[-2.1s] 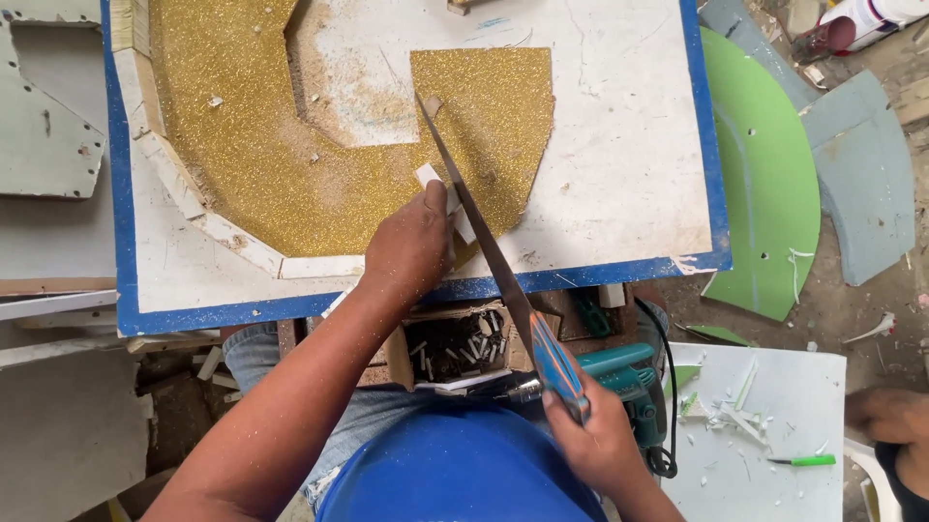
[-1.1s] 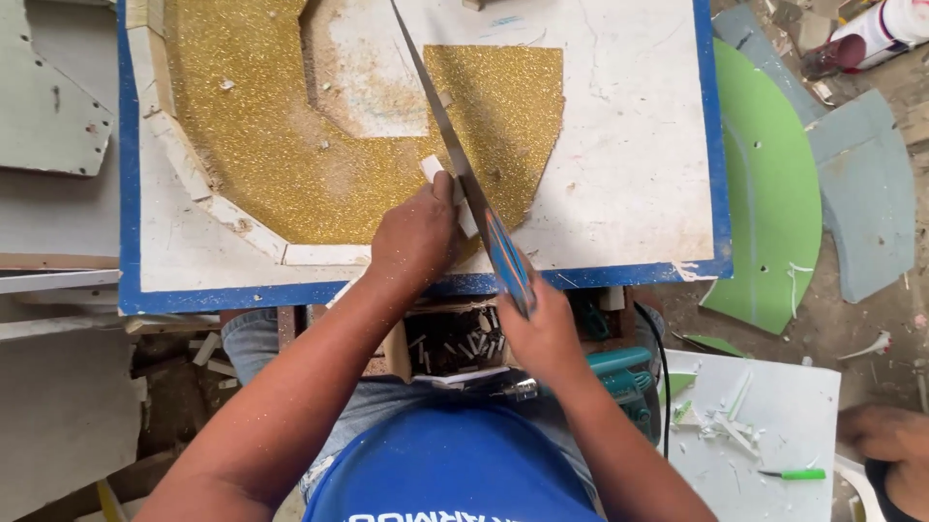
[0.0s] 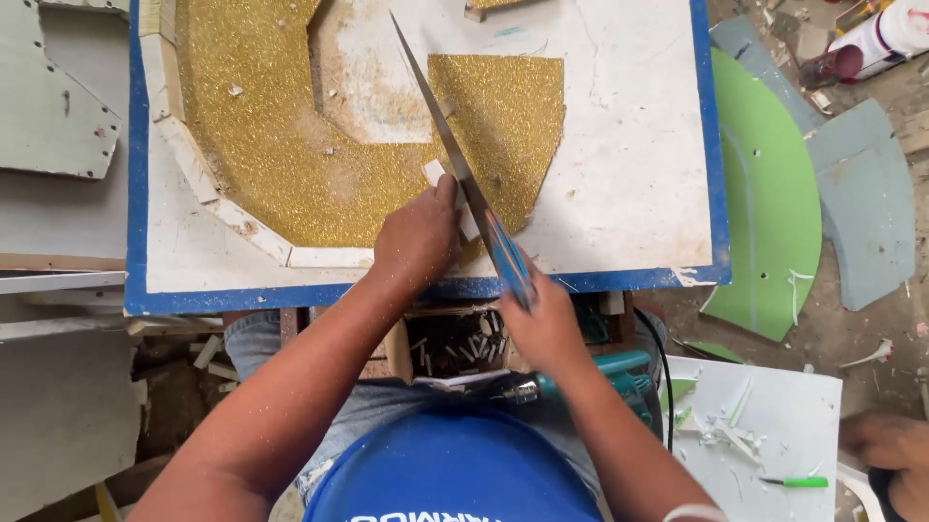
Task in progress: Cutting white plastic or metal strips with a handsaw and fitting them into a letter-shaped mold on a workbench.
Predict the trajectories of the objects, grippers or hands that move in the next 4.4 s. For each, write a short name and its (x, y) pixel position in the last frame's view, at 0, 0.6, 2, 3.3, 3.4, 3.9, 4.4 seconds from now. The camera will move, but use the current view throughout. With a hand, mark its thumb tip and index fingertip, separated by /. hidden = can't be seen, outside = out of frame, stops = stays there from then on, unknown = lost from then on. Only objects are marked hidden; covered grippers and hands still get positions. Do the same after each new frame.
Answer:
handsaw with blue handle: (467, 181) (484, 218) (472, 194) (466, 185) (468, 187) (481, 210) (513, 296)
right hand: (507, 290)/(499, 246) (517, 322)/(513, 282) (511, 297)/(505, 258) (499, 288)/(498, 246) (502, 292)/(504, 252) (517, 321)/(511, 300) (556, 425)/(551, 397)

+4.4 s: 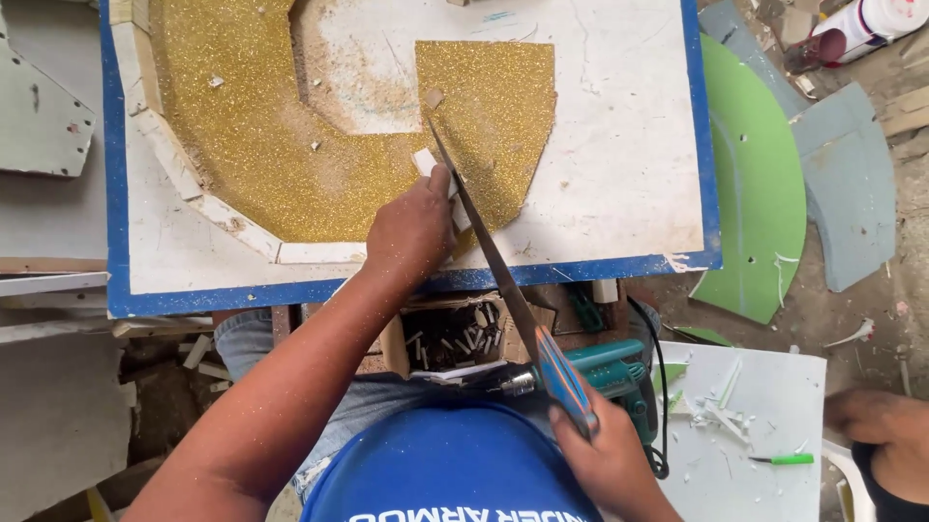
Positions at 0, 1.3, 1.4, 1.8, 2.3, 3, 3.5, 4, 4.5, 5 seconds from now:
handsaw with blue handle: (511, 290) (514, 293) (488, 238) (515, 304) (498, 268) (533, 328) (623, 166) (619, 130) stops
long white strip: (341, 287) (344, 291) (344, 289) hidden hidden hidden (443, 257) (405, 206) (403, 308) (417, 278)
left hand: (448, 211)/(444, 192) (453, 225)/(446, 199) (445, 215)/(448, 189) (442, 217)/(440, 197) (438, 225)/(443, 197) (443, 211)/(440, 188) (444, 206)/(434, 177) (421, 228)/(408, 154) (455, 283)/(441, 227) (374, 179)/(392, 157)
right hand: (557, 418)/(551, 389) (554, 402)/(557, 373) (525, 340)/(518, 337) (558, 422)/(559, 372) (537, 381)/(533, 358) (584, 458)/(577, 421) (606, 232)/(634, 185) (549, 217)/(547, 182) (477, 237)/(460, 260) (417, 310)/(402, 272)

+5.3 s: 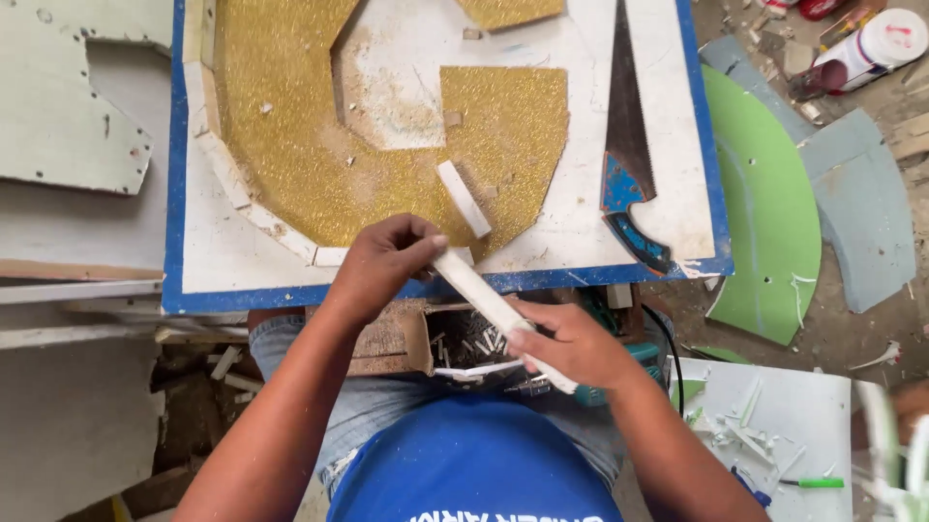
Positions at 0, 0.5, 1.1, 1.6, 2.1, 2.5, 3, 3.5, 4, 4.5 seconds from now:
long white strip: (496, 310) (536, 271) (582, 228) (542, 214) (529, 217) stops
short white block: (464, 199) (464, 199) (460, 188) (375, 93) stops
left hand: (444, 240)/(442, 242) (504, 214)/(494, 210) (449, 187)/(461, 174) (468, 289)/(470, 239) (475, 272)/(468, 248) (475, 273)/(460, 256) (477, 275)/(462, 254) (474, 272)/(461, 254) stops
right hand: (514, 337)/(494, 299) (566, 313)/(548, 280) (588, 236)/(591, 201) (545, 225)/(526, 212) (529, 226)/(513, 215) (533, 228)/(511, 217) (531, 229)/(512, 218) (533, 231)/(513, 220) (567, 205)/(549, 185) (545, 220)/(526, 202)

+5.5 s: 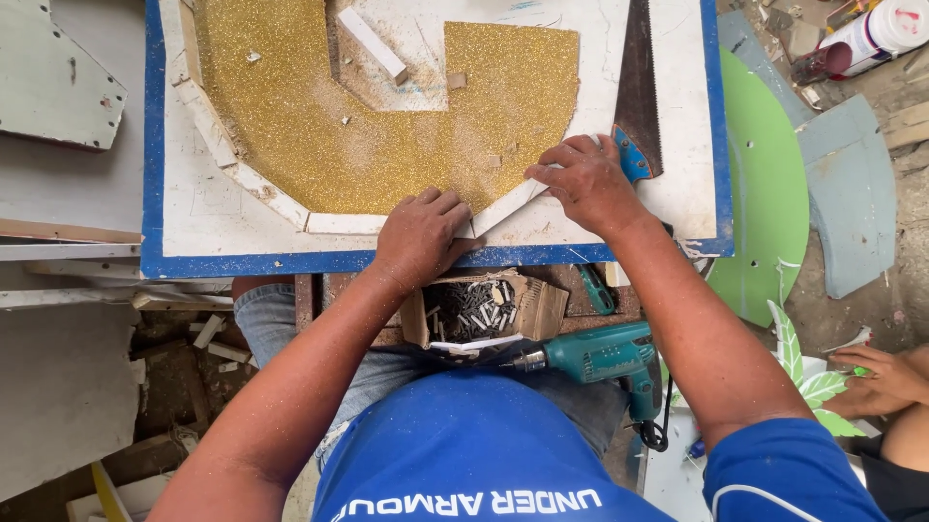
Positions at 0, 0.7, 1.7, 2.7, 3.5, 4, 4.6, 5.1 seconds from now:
long white strip: (534, 186) (533, 187) (530, 187) (474, 200) stops
gold glitter letter G mold: (353, 146) (353, 146) (353, 146) (303, 134) stops
left hand: (475, 244)/(463, 224) (469, 244)/(463, 224) (470, 245)/(458, 222) (410, 253)/(405, 220) (422, 247)/(413, 221) (420, 263)/(413, 220) (434, 244)/(419, 217) (427, 240)/(415, 219)
right hand: (548, 189)/(530, 176) (547, 188)/(527, 177) (544, 190)/(524, 179) (495, 206)/(474, 190) stops

